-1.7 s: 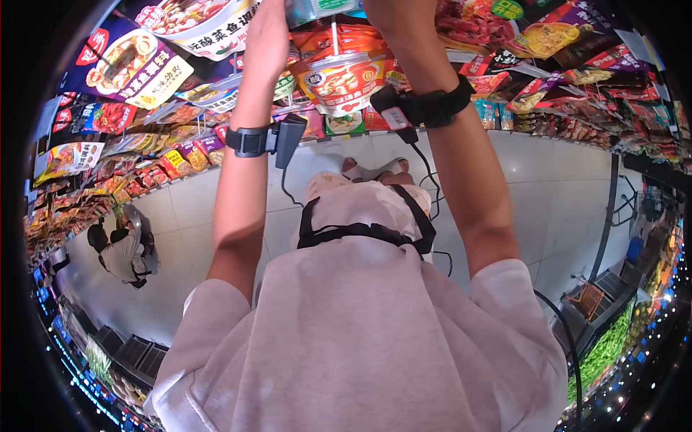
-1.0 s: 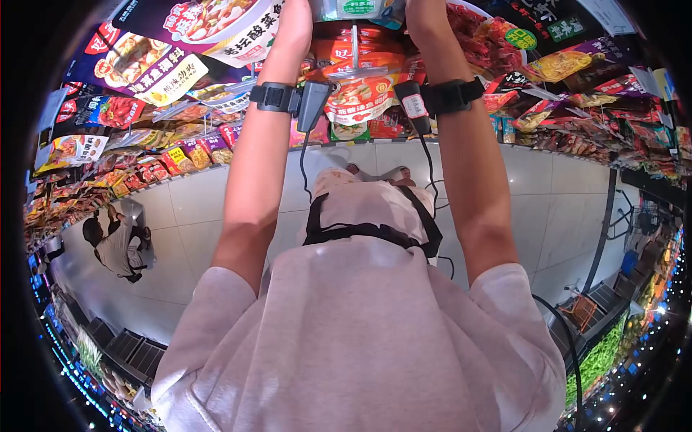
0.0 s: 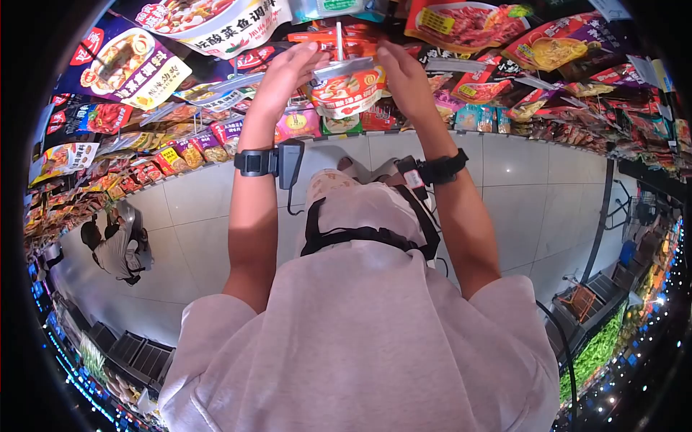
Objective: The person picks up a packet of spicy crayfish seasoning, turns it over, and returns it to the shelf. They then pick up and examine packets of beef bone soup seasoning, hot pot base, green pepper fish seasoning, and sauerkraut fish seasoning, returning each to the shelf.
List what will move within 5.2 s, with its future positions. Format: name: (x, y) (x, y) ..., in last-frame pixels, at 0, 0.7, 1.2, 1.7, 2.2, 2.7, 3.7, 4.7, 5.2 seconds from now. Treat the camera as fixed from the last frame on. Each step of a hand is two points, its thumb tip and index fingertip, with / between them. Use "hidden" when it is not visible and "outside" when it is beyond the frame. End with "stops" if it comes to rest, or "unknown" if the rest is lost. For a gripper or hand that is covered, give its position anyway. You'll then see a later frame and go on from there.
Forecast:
left hand: (311, 42)/(318, 45) (376, 124)/(375, 113) (381, 137)/(382, 134) (365, 121)/(364, 118) (366, 113)/(364, 112) (370, 107)/(360, 101) (375, 112)/(372, 108) (368, 115)/(376, 119) (362, 109)/(371, 109)
right hand: (384, 54)/(385, 45) (484, 176)/(476, 176) (458, 149)/(454, 147) (401, 120)/(400, 118) (387, 110)/(389, 107) (380, 105)/(383, 103) (384, 111)/(387, 104) (373, 122)/(375, 110) (379, 108)/(386, 104)

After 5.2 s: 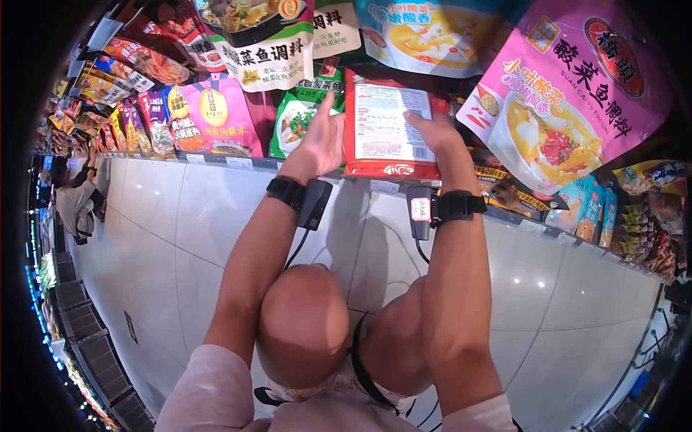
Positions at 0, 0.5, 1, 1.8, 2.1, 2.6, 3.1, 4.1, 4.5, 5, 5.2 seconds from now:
red 'Hong 99' hot pot base packet: (389, 126) (384, 123) (384, 124) (362, 123) (365, 140) (372, 128) (375, 128) (392, 122) (398, 119) (399, 132) (399, 127)
left hand: (350, 97)/(377, 111) (366, 118)/(368, 114) (349, 108)/(363, 113) (352, 111)/(380, 122) (339, 109)/(375, 120) (353, 116)/(359, 120) (356, 120)/(361, 119) (365, 122)/(365, 107) (363, 118)/(368, 102) (375, 130)/(371, 112) (355, 122)/(352, 109)
right hand: (401, 116)/(424, 120) (403, 124)/(419, 119) (417, 115)/(424, 113) (358, 99)/(363, 108) (350, 125)/(394, 103) (402, 106)/(408, 112) (399, 112)/(410, 111) (420, 115)/(424, 110) (430, 110)/(434, 106) (425, 92)/(445, 90) (382, 98)/(397, 86)

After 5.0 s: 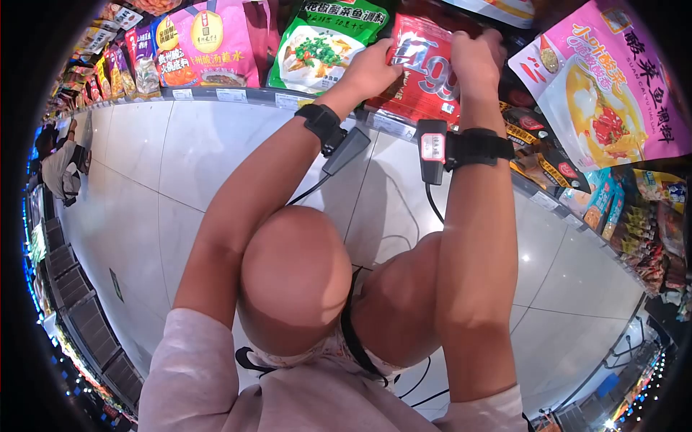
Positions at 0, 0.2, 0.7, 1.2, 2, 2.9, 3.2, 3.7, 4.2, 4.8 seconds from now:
green pepper fish seasoning packet: (324, 48) (324, 48) (318, 48) (285, 42) (274, 50) (266, 66) (271, 69) (278, 66) (286, 72) (287, 75)
left hand: (397, 65)/(394, 46) (378, 51)/(374, 38) (312, 65)/(286, 47) (307, 62)/(297, 50) (307, 68)/(314, 59) (283, 87)/(291, 72) (286, 98)/(290, 81) (285, 99)/(289, 83) (281, 93)/(289, 97) (281, 97)/(291, 105)
right hand: (464, 34)/(483, 38) (416, 29)/(432, 21) (341, 58)/(360, 56) (337, 51)/(344, 57) (335, 66)/(344, 59) (367, 68)/(348, 79) (366, 82)/(352, 98) (361, 95)/(359, 103) (369, 90)/(368, 102) (380, 86)/(383, 104)

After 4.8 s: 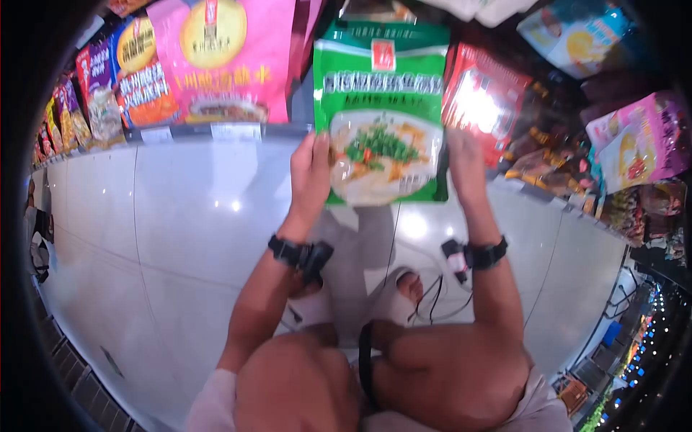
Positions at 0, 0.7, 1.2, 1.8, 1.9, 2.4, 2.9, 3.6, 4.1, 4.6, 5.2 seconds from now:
green pepper fish seasoning packet: (382, 113) (380, 112) (381, 113) (395, 120) (409, 128) (368, 147) (375, 146) (397, 136) (404, 136) (402, 132) (393, 131)
left hand: (325, 135)/(336, 145) (325, 132)/(335, 142) (328, 126)/(330, 145) (336, 133)/(333, 146) (346, 134)/(341, 132) (321, 134)/(359, 132) (299, 132)/(342, 126) (323, 119)/(347, 129) (343, 154)/(348, 162) (333, 146)/(336, 163) (318, 162)/(325, 181)
right hand: (452, 124)/(447, 142) (454, 116)/(450, 133) (447, 118)/(453, 129) (470, 115)/(466, 130) (475, 115)/(465, 124) (334, 181)/(345, 131) (432, 138)/(428, 122) (467, 119)/(459, 132) (468, 125)/(459, 136) (467, 124)/(467, 138) (476, 95)/(467, 108)

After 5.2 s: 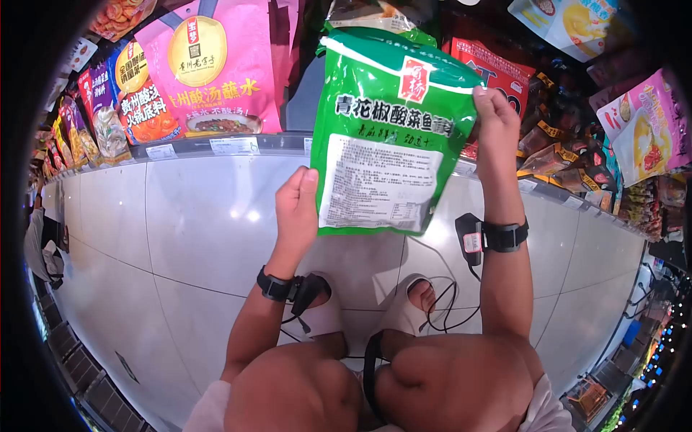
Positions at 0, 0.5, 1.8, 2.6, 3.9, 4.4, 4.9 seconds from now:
green pepper fish seasoning packet: (391, 135) (362, 118) (376, 70) (384, 67) (441, 70) stops
left hand: (312, 172)/(322, 191) (321, 157)/(313, 181) (334, 101)/(325, 74) (393, 134)/(394, 92) unknown
right hand: (474, 89)/(466, 104) (447, 96)/(433, 95) (405, 79)/(442, 54) (413, 100)/(428, 72) unknown

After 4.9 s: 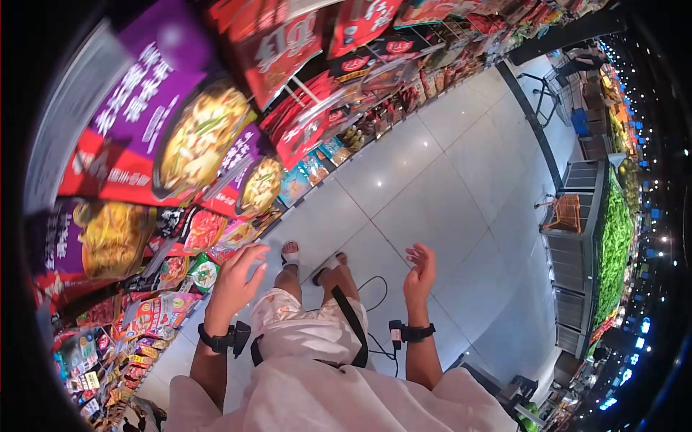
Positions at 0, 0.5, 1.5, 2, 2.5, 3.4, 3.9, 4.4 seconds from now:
left hand: (264, 268)/(265, 250) (356, 205)/(357, 185) (508, 73)/(507, 68) (511, 55)/(507, 46) (492, 39)/(486, 31) (494, 33)/(481, 31) (503, 45)/(491, 38) (488, 45)/(480, 37)
right hand: (418, 269)/(416, 246) (472, 217)/(473, 196) (548, 132)/(541, 133) (545, 91)/(543, 90) (541, 68)/(537, 64) (528, 49)/(525, 47) (526, 41)/(524, 40) (492, 38)/(489, 34)

